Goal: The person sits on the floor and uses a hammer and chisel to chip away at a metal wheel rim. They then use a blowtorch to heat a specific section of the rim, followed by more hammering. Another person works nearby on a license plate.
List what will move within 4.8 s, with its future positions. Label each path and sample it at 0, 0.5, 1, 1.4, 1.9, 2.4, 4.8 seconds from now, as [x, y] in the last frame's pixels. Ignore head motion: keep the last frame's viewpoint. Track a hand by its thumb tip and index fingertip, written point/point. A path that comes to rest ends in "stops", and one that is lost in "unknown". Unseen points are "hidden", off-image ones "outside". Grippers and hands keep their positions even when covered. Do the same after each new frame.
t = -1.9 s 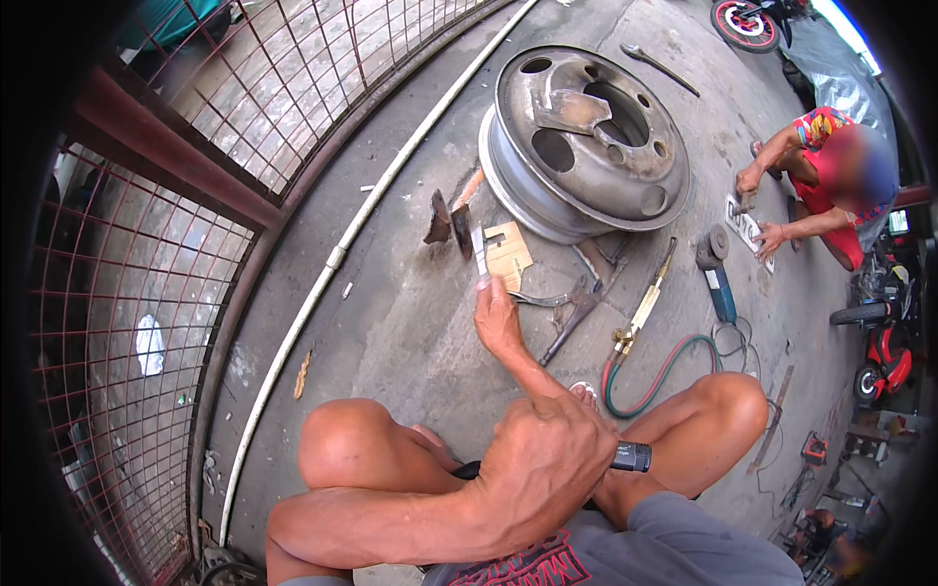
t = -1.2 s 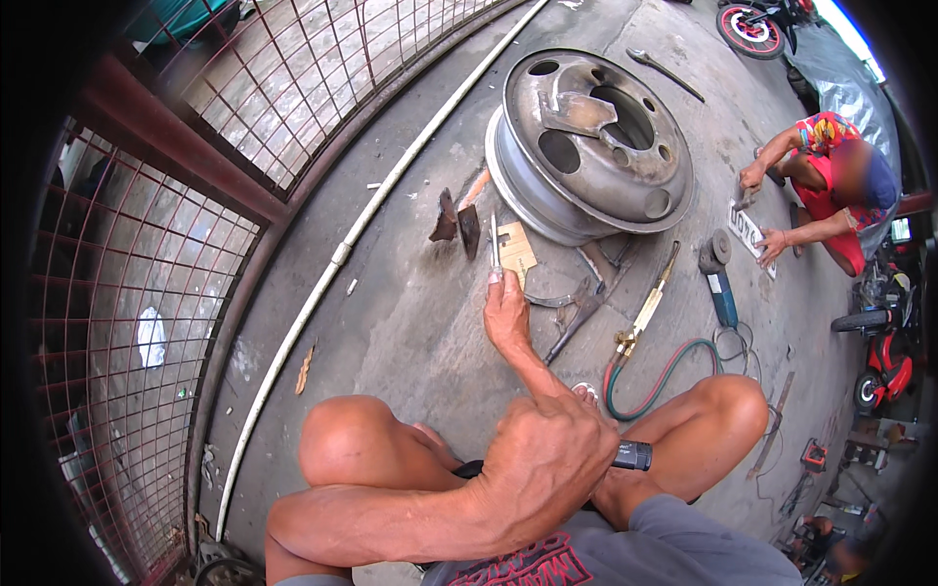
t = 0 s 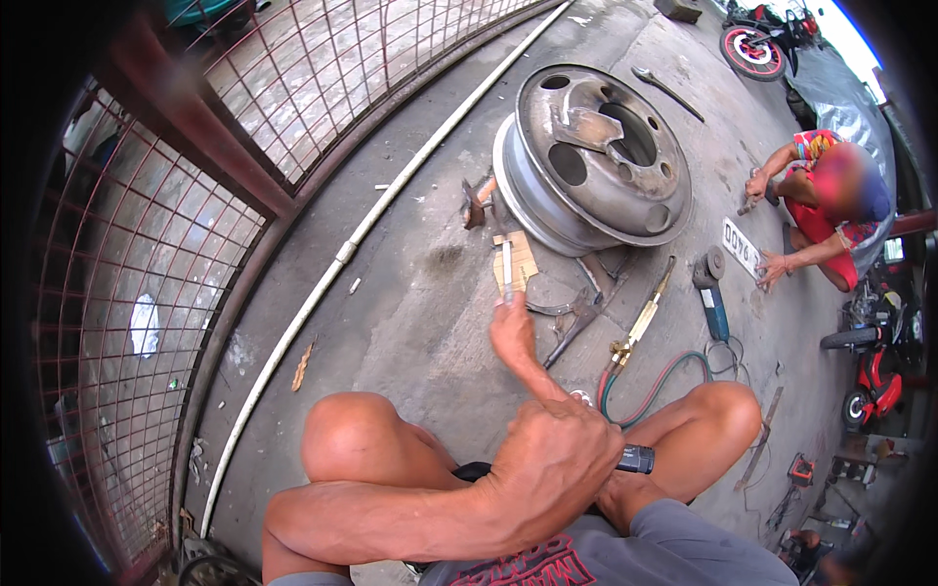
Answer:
steel chisel: [507, 272] [468, 294] [477, 286] [528, 223] [539, 242] [527, 252] [482, 243]
small black handheld device: [632, 459] [631, 459] [626, 453] [637, 437] [644, 451] [531, 344] [415, 299]
flat rusty metal plate with holes: [488, 215] [470, 264] stops
left hand: [579, 446]/[560, 441] [574, 448]/[557, 438] [580, 439]/[555, 438] [607, 429]/[572, 433] [598, 446]/[582, 444] [494, 358]/[474, 370] [421, 305]/[376, 333]
right hand: [492, 301]/[503, 300] [473, 320]/[485, 323] [483, 311]/[491, 311] [527, 241]/[533, 244] [569, 260]/[578, 262] [545, 277]/[540, 287] [496, 257]/[497, 247]

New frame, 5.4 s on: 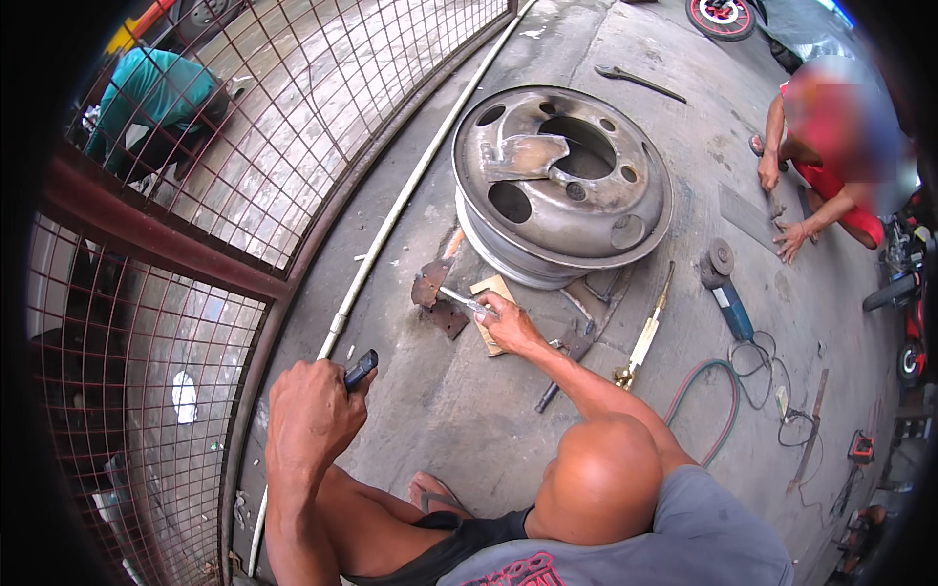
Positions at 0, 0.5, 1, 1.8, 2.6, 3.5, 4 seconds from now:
steel chisel: [465, 302] [490, 308] [493, 324] [482, 323] [494, 297] [499, 383] [492, 373]
small black handheld device: [359, 369] [364, 367] [375, 380] [388, 394] [394, 390] [397, 372] [394, 379]
bent rusty metal bracket: [429, 284] [458, 290] [469, 314] [455, 315] [419, 406] [432, 393] [437, 395]
left hand: [370, 371]/[331, 402] [375, 372]/[333, 402] [389, 377]/[344, 408] [396, 392]/[353, 419] [397, 399]/[359, 418] [396, 385]/[354, 411] [398, 387]/[354, 418]
right hand: [477, 314]/[480, 305] [500, 323]/[502, 312] [513, 343]/[514, 329] [501, 337]/[500, 322] [516, 314]/[519, 304] [521, 384]/[525, 377] [507, 388]/[512, 378]

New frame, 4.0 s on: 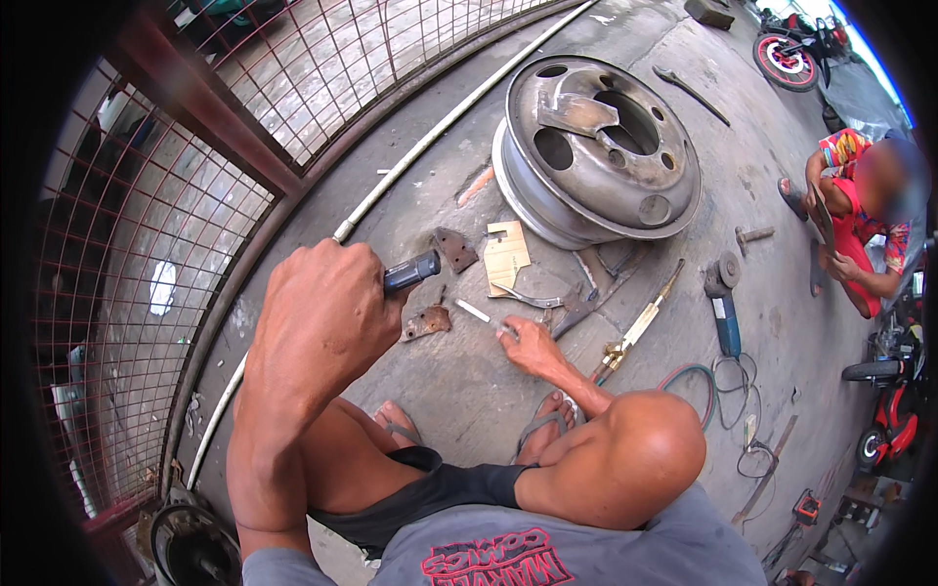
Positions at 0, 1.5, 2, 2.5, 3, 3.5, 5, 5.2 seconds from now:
steel chisel: [485, 318] [428, 386] stops
small black handheld device: [409, 271] [405, 231] [416, 240] [382, 251] [379, 245] [388, 239] [393, 247] [421, 237]
flat rusty metal plate with holes: [456, 249] [456, 249] [456, 249] [456, 249] [456, 249] [462, 253] [647, 189] [677, 176]
locking pliers: [528, 299] [528, 299] [528, 299] [591, 308] [526, 282] [500, 253] [682, 270] [708, 251]
left hand: [412, 280]/[353, 306] [427, 237]/[360, 257] [410, 248]/[363, 269] [371, 266]/[339, 283] [350, 267]/[328, 278] [360, 253]/[329, 272] [400, 254]/[346, 271] [423, 248]/[369, 259]
right hand: [499, 335]/[504, 327] [555, 387]/[559, 395] [532, 342]/[540, 349] [612, 307]/[578, 306] [529, 286]/[509, 278] [506, 285]/[529, 271] [671, 269]/[663, 279] [692, 235]/[690, 253]

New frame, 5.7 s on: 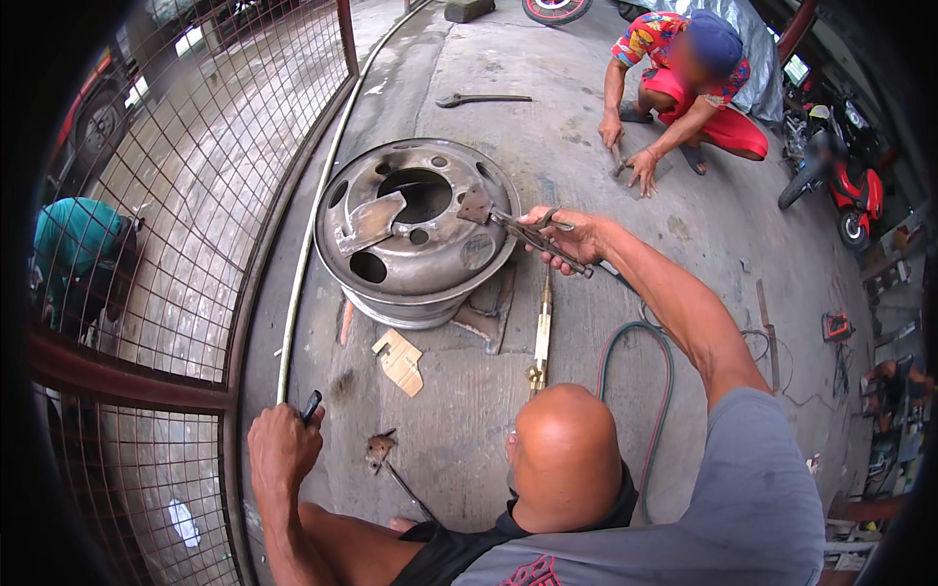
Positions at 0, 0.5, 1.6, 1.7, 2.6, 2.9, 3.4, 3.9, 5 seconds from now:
small black handheld device: [311, 407] [316, 405] [320, 398] [321, 396] [326, 384] [332, 380] [329, 387] [325, 397] [340, 417]
flat rusty metal plate with holes: [475, 207] [475, 202] [475, 202] [475, 202] [476, 199] [476, 197] [478, 193] [480, 197] [511, 216]
locking pliers: [539, 240] [506, 283] [507, 277] [508, 278] [515, 248] [526, 224] [529, 232] [534, 244] [562, 261]
left hand: [318, 412]/[292, 434] [324, 414]/[298, 433] [328, 404]/[305, 421] [328, 403]/[305, 420] [330, 394]/[308, 407] [338, 388]/[315, 404] [335, 395]/[313, 410] [333, 405]/[310, 420] [346, 424]/[322, 440]
right hand: [523, 218]/[534, 251] [506, 243]/[490, 288] [488, 241]/[488, 270] [483, 246]/[488, 272] [490, 215]/[504, 252] [494, 198]/[517, 235] [507, 214]/[517, 240] [521, 226]/[521, 250] [559, 248]/[546, 267]

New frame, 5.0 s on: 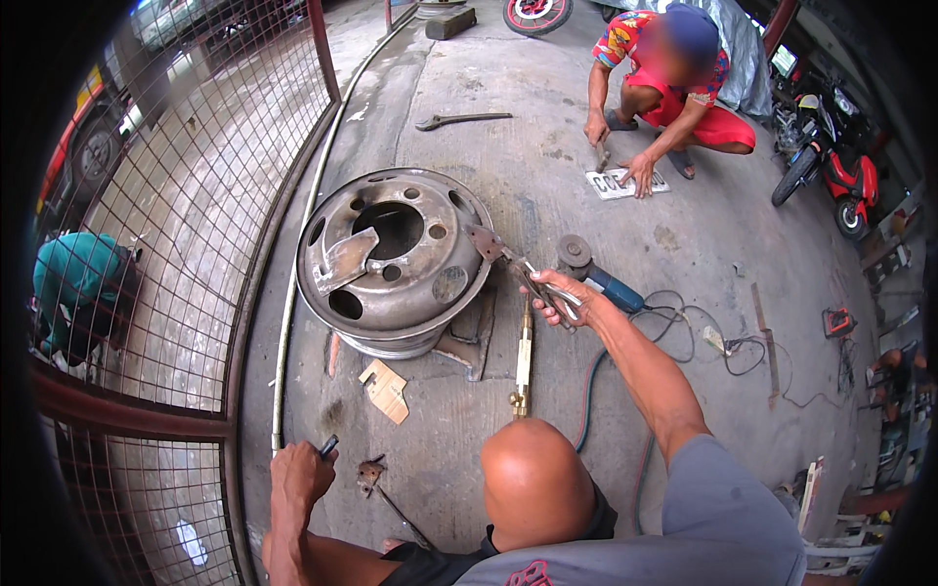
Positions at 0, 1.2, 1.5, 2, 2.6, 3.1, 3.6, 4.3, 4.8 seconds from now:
small black handheld device: [327, 447] [322, 464] [323, 464] [323, 463] [506, 309] [529, 302] [375, 415] hidden hidden
flat rusty metal plate with holes: [485, 243] [493, 243] [495, 242] [524, 240] [529, 211] [536, 210] [544, 198] [522, 213] [511, 206]
locking pliers: [539, 286] [517, 301] [516, 302] [534, 302] [533, 281] [541, 272] [581, 250] [557, 247] [543, 236]
left hand: [332, 454]/[311, 468] [329, 472]/[309, 485] [329, 473]/[307, 485] [330, 470]/[309, 484] [521, 293]/[527, 310] [547, 298]/[534, 316] [414, 407]/[388, 380] [224, 512]/[215, 509] [235, 477]/[219, 464]
right hand: [533, 274]/[524, 292] [514, 304]/[500, 305] [507, 315]/[499, 305] [515, 309]/[518, 310] [508, 287]/[509, 291] [518, 280]/[528, 291] [564, 261]/[575, 263] [538, 238]/[551, 229] [562, 290]/[573, 278]

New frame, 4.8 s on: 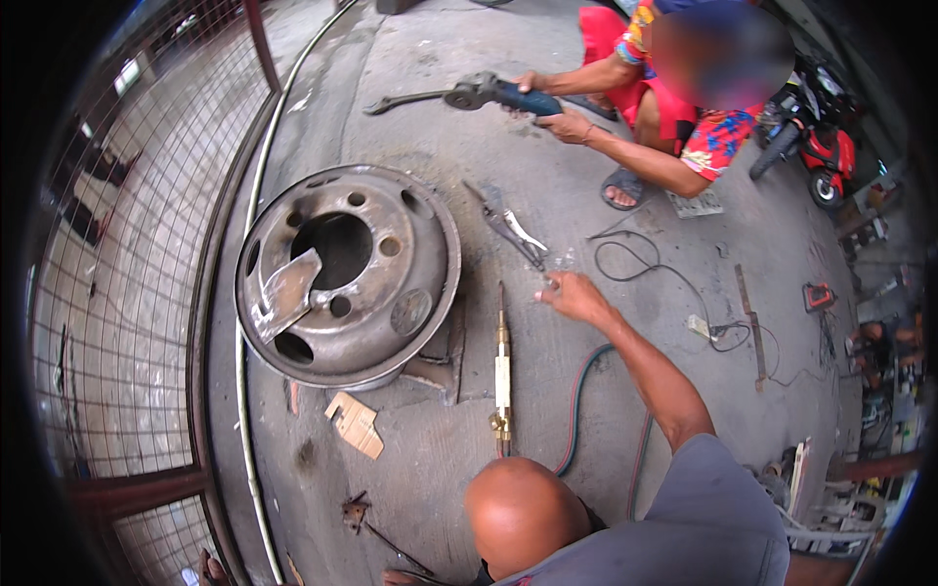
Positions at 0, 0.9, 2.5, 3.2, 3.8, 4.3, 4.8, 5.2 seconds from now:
brass cutting torch: [503, 379] [507, 377] [827, 524] hidden hidden hidden hidden hidden
red and green twin gas hose: [599, 353] [595, 360] [716, 524] hidden hidden hidden hidden hidden
left hand: [224, 554]/[205, 538] outside outside outside unknown
right hand: [540, 296]/[551, 279] [492, 409]/[522, 377] [781, 576]/[774, 579] unknown

